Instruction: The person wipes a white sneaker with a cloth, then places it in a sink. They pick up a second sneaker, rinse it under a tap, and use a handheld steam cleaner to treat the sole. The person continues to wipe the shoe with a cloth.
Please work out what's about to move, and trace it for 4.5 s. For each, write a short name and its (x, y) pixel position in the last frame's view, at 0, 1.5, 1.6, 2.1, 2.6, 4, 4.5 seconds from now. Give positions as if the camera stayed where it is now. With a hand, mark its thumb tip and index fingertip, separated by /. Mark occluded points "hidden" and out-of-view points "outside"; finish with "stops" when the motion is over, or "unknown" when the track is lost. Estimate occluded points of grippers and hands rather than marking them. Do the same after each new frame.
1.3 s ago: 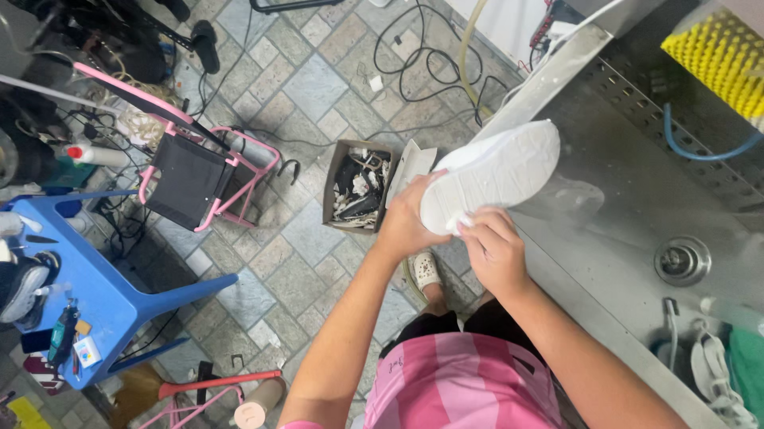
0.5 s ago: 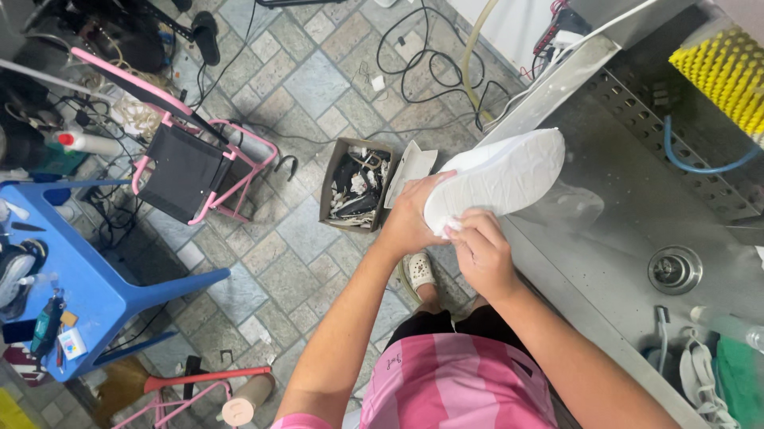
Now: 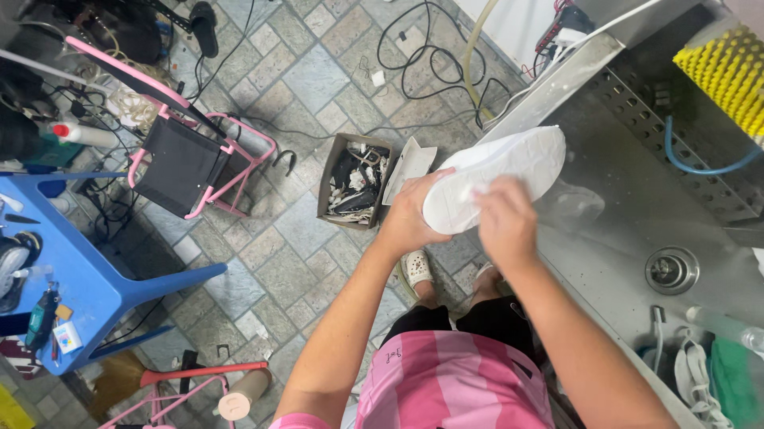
white sneaker: (497, 175) (491, 178) (489, 176) (489, 173) (493, 178) (508, 180) (759, 365)
worn white sponge: (476, 192) (539, 162) (549, 152) (543, 143) (559, 166) (713, 287) outside
left hand: (452, 236)/(450, 172) (449, 205)/(442, 174) (448, 205)/(443, 174) (450, 203)/(446, 172) (448, 205)/(447, 174) (502, 215)/(490, 213) (727, 372)/(700, 348)
right hand: (481, 200)/(478, 200) (525, 182)/(542, 159) (544, 165)/(558, 145) (517, 160)/(526, 145) (547, 170)/(558, 164) (737, 290)/(716, 263) outside

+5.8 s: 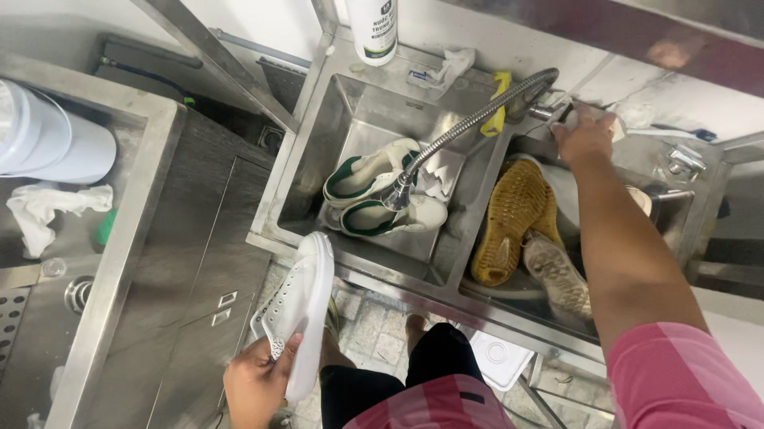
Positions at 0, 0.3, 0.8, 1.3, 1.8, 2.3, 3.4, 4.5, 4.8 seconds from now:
white sneaker: (298, 310) (304, 308) (299, 305) (291, 319) (247, 345) (142, 388) outside outside outside
worn white sponge: (551, 217) (533, 218) hidden hidden hidden (560, 299) (118, 238) (34, 322) (34, 322)
white sponge block: (575, 119) (529, 186) (521, 284) (520, 280) (526, 283) (527, 283) (63, 230) outside outside
left hand: (298, 335)/(283, 351) (302, 335)/(289, 351) (296, 334)/(285, 341) (289, 344)/(276, 353) (242, 373)/(237, 374) (132, 419)/(135, 419) outside outside outside
right hand: (554, 124)/(588, 100) (523, 196)/(536, 175) (521, 293)/(519, 274) (525, 292)/(521, 271) (529, 295)/(522, 270) (522, 293)/(517, 263) (73, 239)/(67, 215) outside outside

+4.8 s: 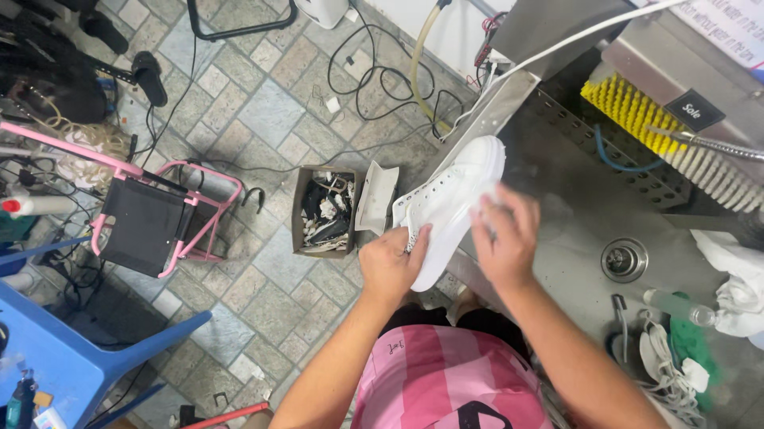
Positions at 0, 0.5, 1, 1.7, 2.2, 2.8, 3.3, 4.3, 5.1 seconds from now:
white sneaker: (451, 209) (457, 208) (457, 205) (449, 217) (470, 220) (473, 223) (469, 228) (492, 228) (487, 219)
white sponge block: (487, 209) (470, 230) (467, 227) (501, 159) (478, 241) (486, 257) (495, 238) (531, 242) (554, 169)
left hand: (428, 230)/(414, 243) (434, 232)/(414, 250) (430, 228)/(422, 228) (423, 247)/(420, 253) (459, 219)/(450, 232) (464, 212)/(451, 234) (469, 213)/(461, 237) (482, 192)/(482, 208) (518, 179)/(506, 177)
right hand: (473, 212)/(482, 199) (459, 237)/(464, 224) (461, 237)/(463, 233) (495, 162)/(498, 145) (483, 259)/(474, 251) (480, 280)/(478, 261) (491, 251)/(488, 235) (518, 263)/(516, 252) (552, 177)/(552, 160)

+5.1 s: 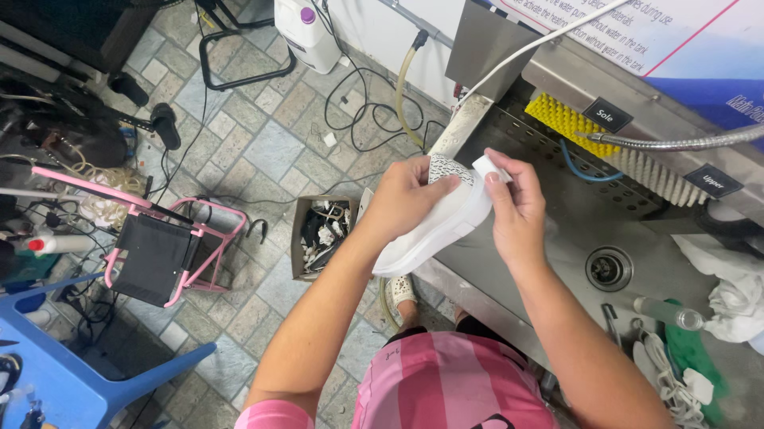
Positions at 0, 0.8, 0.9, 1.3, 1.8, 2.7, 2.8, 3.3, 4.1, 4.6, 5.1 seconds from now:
white sneaker: (436, 218) (413, 236) (410, 237) (412, 240) (413, 240) (408, 186) (405, 182) (415, 183) (418, 183) (420, 187) (417, 189)
white sponge block: (491, 170) (429, 234) (450, 196) (454, 193) (446, 198) (424, 168) (427, 167) (436, 170) (432, 178) (421, 203) (435, 187)
left hand: (456, 179)/(450, 180) (434, 178)/(429, 184) (433, 180)/(425, 187) (435, 180)/(423, 188) (438, 178)/(424, 189) (404, 173)/(387, 151) (408, 248)/(369, 202) (408, 251)/(386, 218) (411, 248)/(391, 219) (411, 250)/(391, 219) (408, 248)/(387, 224)
right hand: (489, 177)/(488, 162) (427, 246)/(426, 230) (446, 215)/(445, 199) (446, 207)/(444, 192) (444, 207)/(442, 199) (417, 184)/(416, 169) (420, 185)/(418, 170) (427, 198)/(421, 184) (421, 197)/(417, 185) (416, 222)/(409, 209) (428, 200)/(428, 186)

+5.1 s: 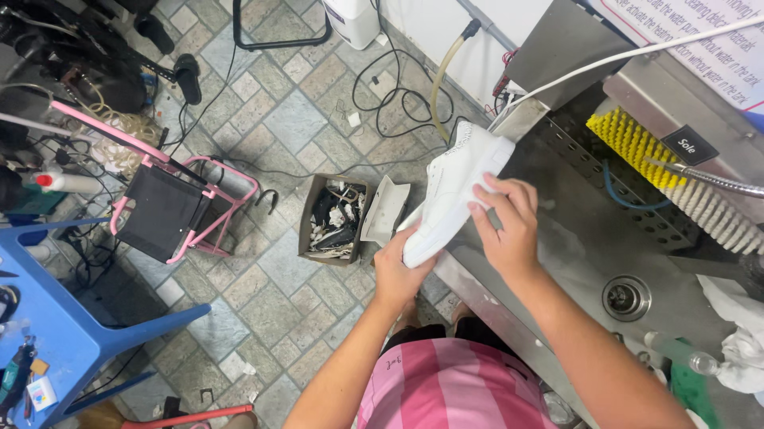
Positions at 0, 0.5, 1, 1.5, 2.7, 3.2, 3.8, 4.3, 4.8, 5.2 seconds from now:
white sneaker: (457, 191) (485, 193) (500, 189) (505, 192) (507, 190) (499, 188) (477, 207) (448, 190) (456, 202) (449, 211)
white sponge block: (482, 193) (512, 219) (530, 221) (546, 211) (540, 231) (544, 217) (545, 221) (520, 201) (550, 216) (536, 220)
left hand: (437, 251)/(420, 222) (475, 250)/(461, 217) (488, 250)/(480, 212) (503, 245)/(500, 214) (508, 244)/(510, 221) (505, 245)/(511, 220) (508, 257)/(520, 215) (520, 218)/(531, 167) (537, 232)/(584, 191) (521, 236)/(524, 215)
right hand: (472, 206)/(475, 191) (495, 233)/(500, 216) (517, 234)/(523, 222) (545, 228)/(549, 210) (537, 248)/(542, 234) (546, 226)/(549, 215) (546, 234)/(547, 216) (531, 207)/(529, 197) (525, 220)/(550, 201) (529, 225)/(545, 208)

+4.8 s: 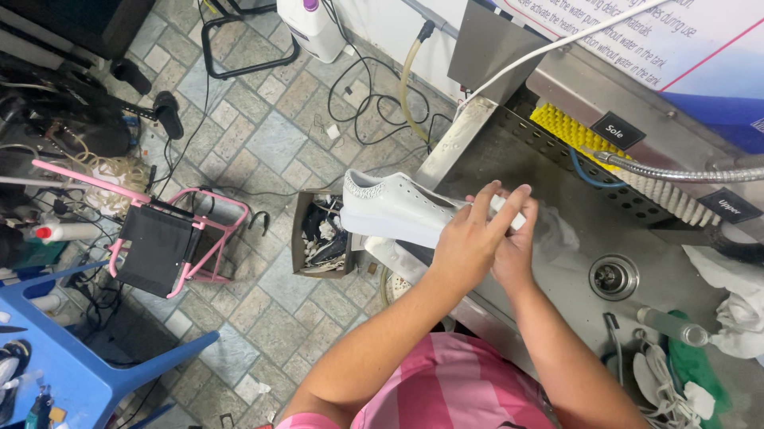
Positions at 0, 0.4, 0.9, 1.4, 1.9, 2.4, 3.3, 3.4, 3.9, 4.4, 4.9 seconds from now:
white sneaker: (412, 211) (415, 217) (430, 236) (444, 245) (436, 248) (422, 241) (425, 248) (424, 250) (425, 248) (428, 250) (411, 219)
white sponge block: (507, 212) (501, 215) (497, 212) (491, 195) (471, 213) (410, 242) (448, 200) (455, 200) (428, 256) (443, 252) (450, 234)
left hand: (492, 232)/(525, 188) (475, 238)/(474, 218) (426, 262)/(413, 261) (462, 284)/(462, 246) (415, 263)/(427, 227) (396, 267)/(422, 223) (403, 279)/(421, 229) (408, 272)/(423, 246) (417, 286)/(428, 252) (425, 286)/(431, 266) (382, 223)/(401, 207)
right hand: (483, 219)/(507, 197) (494, 222)/(509, 202) (491, 218)/(499, 205) (480, 203)/(496, 187) (454, 234)/(461, 218) (412, 265)/(408, 250) (439, 223)/(440, 210) (451, 220)/(454, 207) (432, 279)/(430, 267) (440, 260)/(449, 245) (444, 255)/(460, 230)

